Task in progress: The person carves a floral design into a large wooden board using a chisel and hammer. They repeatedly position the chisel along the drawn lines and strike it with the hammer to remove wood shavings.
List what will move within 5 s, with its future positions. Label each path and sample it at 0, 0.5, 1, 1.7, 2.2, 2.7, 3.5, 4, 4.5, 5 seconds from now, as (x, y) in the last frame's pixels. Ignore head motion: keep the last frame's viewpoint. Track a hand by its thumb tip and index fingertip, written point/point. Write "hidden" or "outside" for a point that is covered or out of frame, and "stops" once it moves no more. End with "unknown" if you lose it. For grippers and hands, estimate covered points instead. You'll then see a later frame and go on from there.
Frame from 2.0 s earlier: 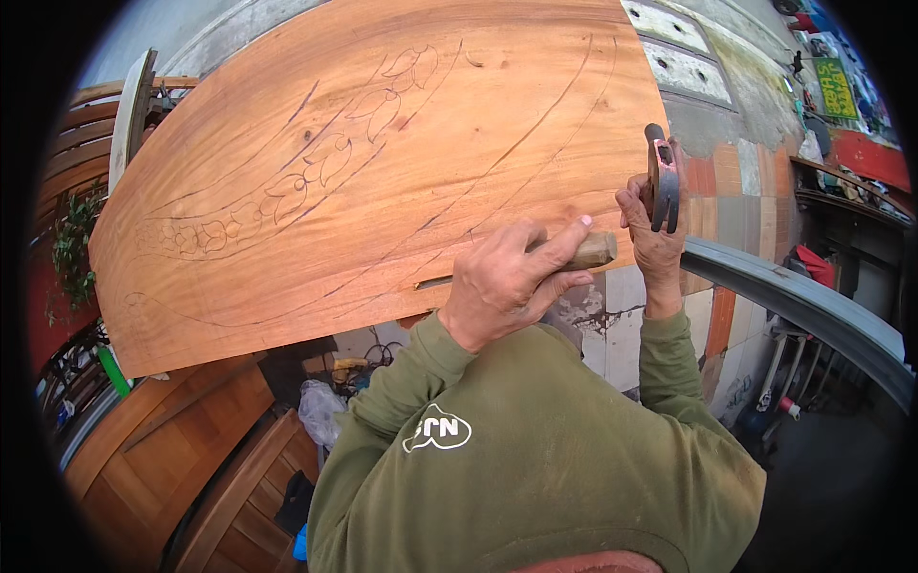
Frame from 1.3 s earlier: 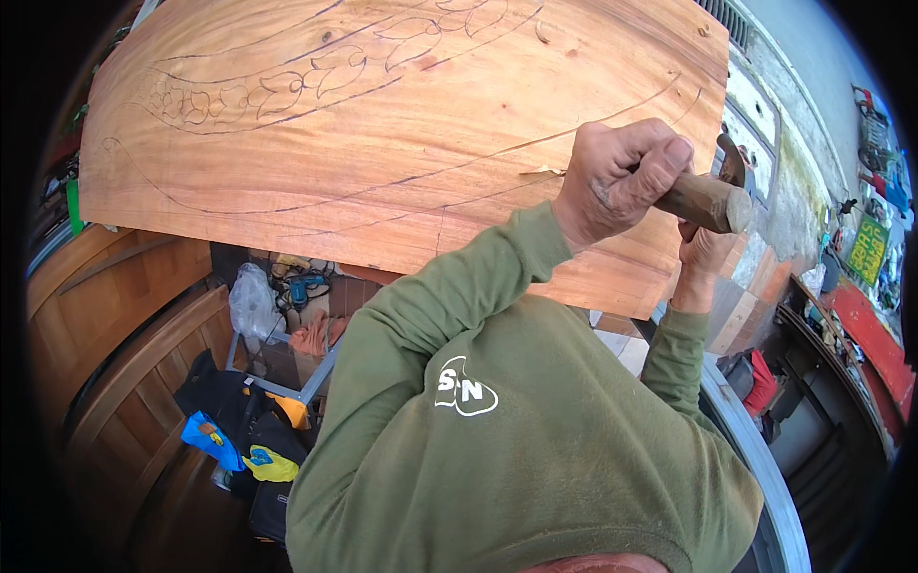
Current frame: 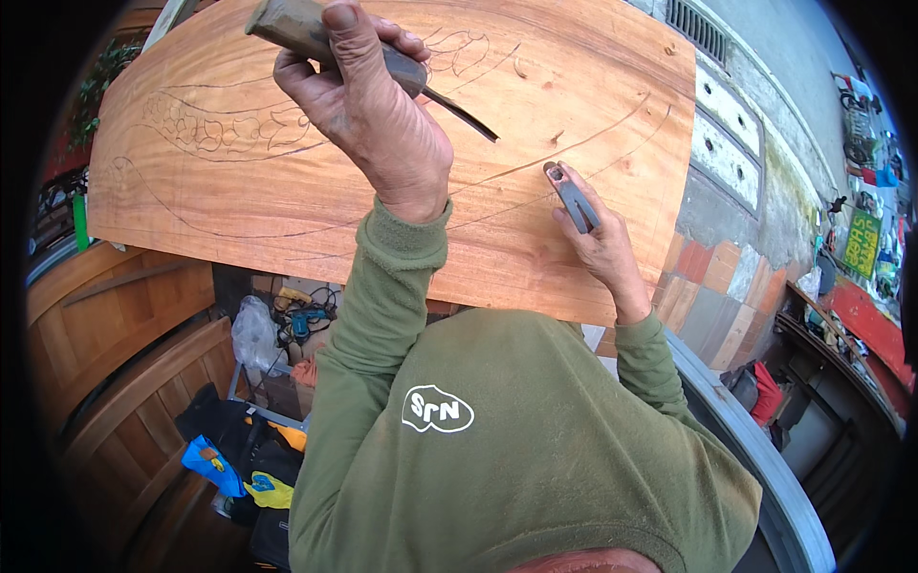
wooden-handled chisel: (376, 60) (667, 177) (653, 138) (653, 140) (649, 149) (642, 145) (650, 136) (652, 142) (645, 137) (642, 138)
claw hammer: (572, 199) (709, 165) (752, 168) (795, 172) (745, 167) (692, 157) (728, 152) (779, 169) (773, 173) (677, 147)
left hand: (341, 24)/(327, 35) (683, 207)/(663, 159) (675, 163)/(644, 130) (677, 165)/(644, 137) (668, 176)/(639, 145) (657, 172)/(629, 139) (643, 150)/(628, 133) (639, 156)/(627, 137) stops
right hand: (553, 216)/(564, 166) (686, 174)/(689, 164) (729, 157)/(742, 143) (778, 157)/(787, 150) (704, 158)/(730, 135) (659, 164)/(687, 127) (697, 152)/(722, 120) (756, 151)/(776, 137) (751, 145)/(765, 138) (648, 161)/(664, 127)

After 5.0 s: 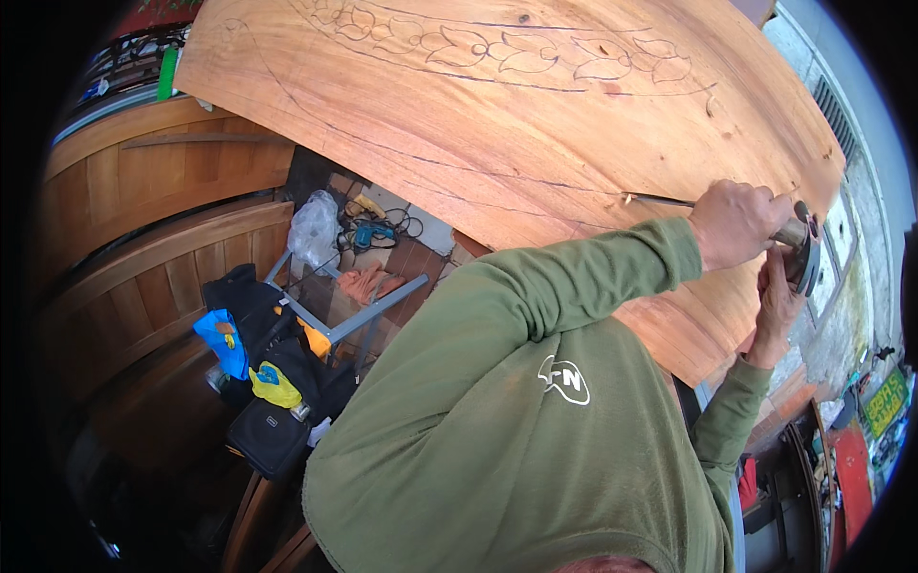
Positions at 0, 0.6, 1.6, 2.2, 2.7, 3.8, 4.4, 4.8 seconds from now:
wooden-handled chisel: (785, 231) (783, 233) (784, 228) (778, 233) (777, 231) (760, 237) stops
claw hammer: (803, 251) (819, 269) (861, 307) (833, 278) (871, 322) (825, 292) (834, 325) (839, 338)
left hand: (773, 237)/(769, 218) (770, 239)/(764, 220) (766, 230)/(761, 215) (764, 236)/(757, 222) (762, 233)/(755, 219) (747, 238)/(740, 223) stops
right hand: (776, 249)/(801, 226) (800, 253)/(807, 240) (840, 260)/(858, 257) (806, 267)/(836, 248) (866, 292)/(879, 289) (806, 280)/(837, 266) (819, 288)/(839, 284) (828, 300)/(840, 301)

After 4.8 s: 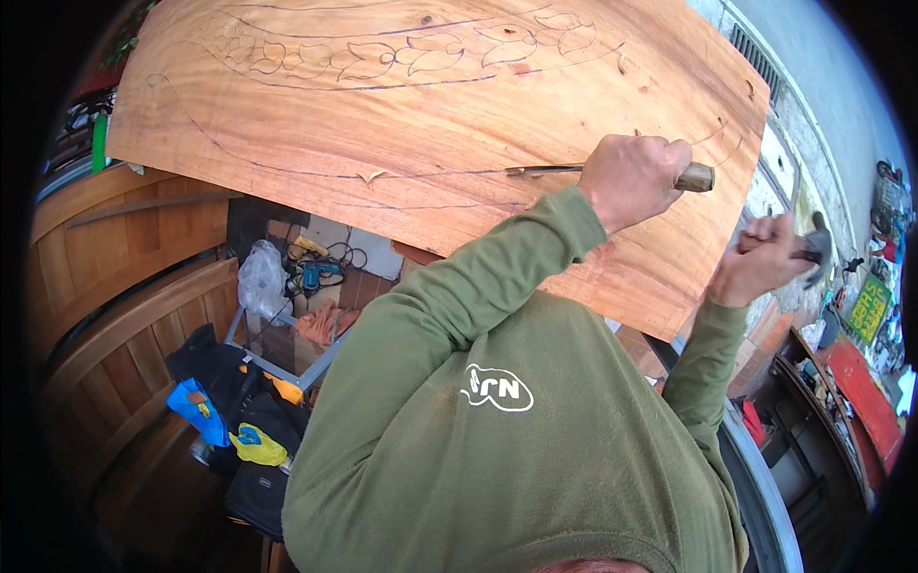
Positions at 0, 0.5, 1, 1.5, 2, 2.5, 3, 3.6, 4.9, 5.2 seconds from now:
wooden-handled chisel: (691, 178) (684, 180) (677, 179) (674, 171) (670, 172) (664, 176) (649, 177) (645, 172) (626, 174) (622, 177)
claw hammer: (805, 248) (707, 213) (726, 212) (795, 224) (821, 244) (742, 218) (686, 197) (805, 240) (797, 247) (785, 221)
left hand: (678, 181)/(668, 167) (675, 185)/(663, 169) (666, 186)/(654, 171) (661, 179)/(649, 165) (656, 176)/(644, 163) (650, 180)/(638, 163) (645, 182)/(635, 162) (645, 182)/(627, 160) (622, 181)/(601, 164) (614, 182)/(599, 165)
right hand: (783, 216)/(796, 213) (703, 212)/(736, 188) (708, 208)/(741, 183) (756, 208)/(785, 186) (776, 200)/(803, 190) (720, 207)/(757, 190) (677, 203)/(719, 173) (767, 210)/(799, 197) (756, 202)/(782, 192) (740, 196)/(775, 174)

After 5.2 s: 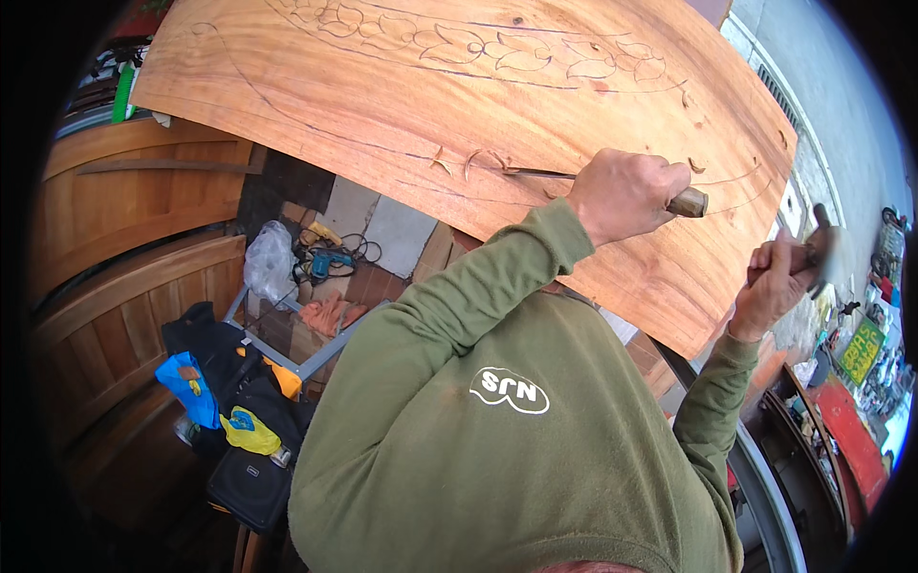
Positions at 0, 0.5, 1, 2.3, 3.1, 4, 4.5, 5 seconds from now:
wooden-handled chisel: (684, 202) (681, 197) (678, 198) (653, 214) (627, 349) (549, 295) (415, 176) (336, 205)
claw hammer: (808, 256) (811, 280) (728, 231) (687, 229) (702, 268) (711, 271) stops
left hand: (676, 205)/(667, 187) (665, 196)/(662, 183) (664, 197)/(655, 183) (641, 212)/(634, 192) (620, 337)/(599, 325) (550, 313)/(563, 279) (428, 197)/(431, 145) (341, 216)/(342, 186)
right hand: (775, 232)/(803, 217) (781, 234)/(801, 233) (728, 230)/(759, 219) (669, 227)/(715, 201) (680, 259)/(714, 248) (688, 240)/(718, 235) (696, 245)/(705, 251) (697, 251)/(714, 251)

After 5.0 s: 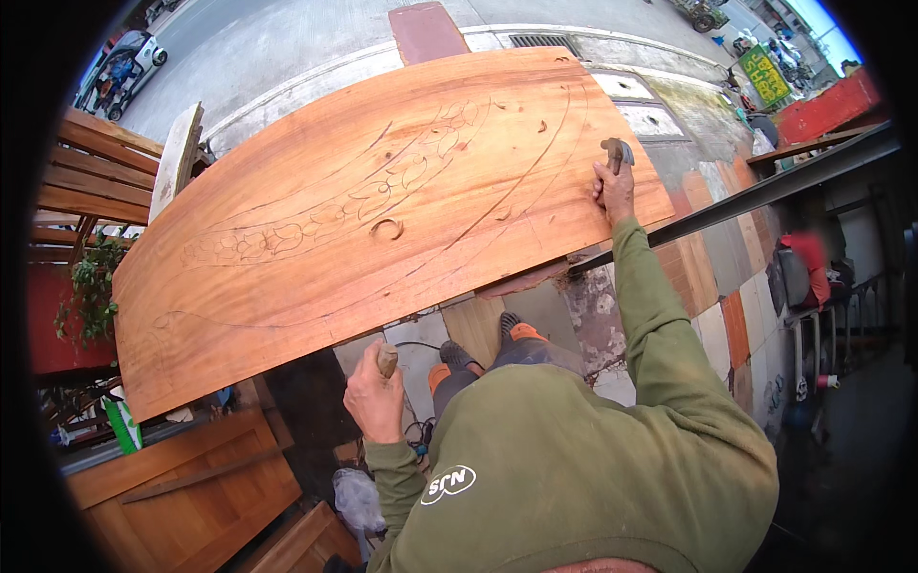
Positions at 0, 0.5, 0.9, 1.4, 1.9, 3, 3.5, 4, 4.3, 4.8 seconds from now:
wooden-handled chisel: (387, 360) (411, 243) (419, 365) (416, 422) (378, 342) (324, 270) (405, 239) (471, 232) (508, 252) (502, 259)
claw hammer: (614, 158) (593, 168) (593, 168) (606, 178) (606, 178) (606, 178) (596, 175) (602, 178) (581, 163) (550, 155)
left hand: (397, 364)/(380, 343) (400, 257)/(408, 224) (419, 372)/(408, 346) (424, 422)/(401, 411) (392, 331)/(364, 322) (344, 255)/(311, 252) (430, 231)/(385, 216) (497, 235)/(458, 202) (532, 260)/(503, 215) (526, 271)/(498, 223)
right hand: (597, 164)/(605, 153) (591, 181)/(596, 151) (585, 166)/(586, 137) (488, 182)/(478, 153) (561, 308)/(535, 292) (602, 255)/(616, 223) (588, 189)/(597, 158) (612, 191)/(613, 178) (595, 163)/(581, 160) (546, 183)/(540, 155)

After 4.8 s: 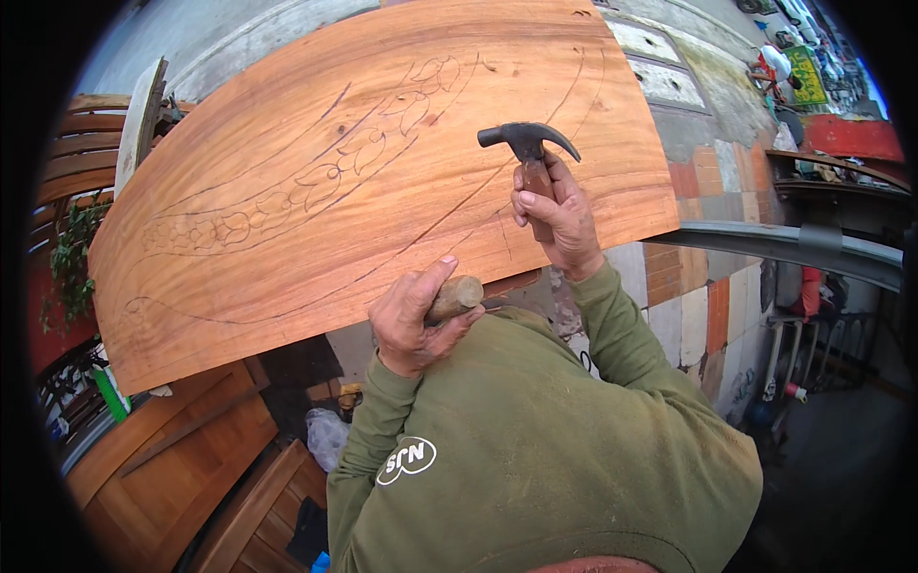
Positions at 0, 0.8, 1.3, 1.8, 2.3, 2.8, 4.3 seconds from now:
wooden-handled chisel: (452, 299) (560, 191) (519, 167) (524, 175) (523, 182) (513, 188) (514, 203)
claw hammer: (534, 165) (621, 195) (653, 157) (665, 123) (636, 141) (556, 183) (573, 180)
left hand: (481, 308)/(450, 259) (577, 214)/(550, 173) (545, 183)/(511, 162) (538, 197)/(510, 170) (533, 201)/(509, 171) (526, 208)/(502, 176) (505, 209)/(487, 205)
right hand: (524, 195)/(525, 149) (609, 209)/(611, 184) (637, 165)/(643, 142) (628, 131)/(634, 116) (610, 147)/(620, 132) (561, 185)/(577, 139) (571, 190)/(589, 142)

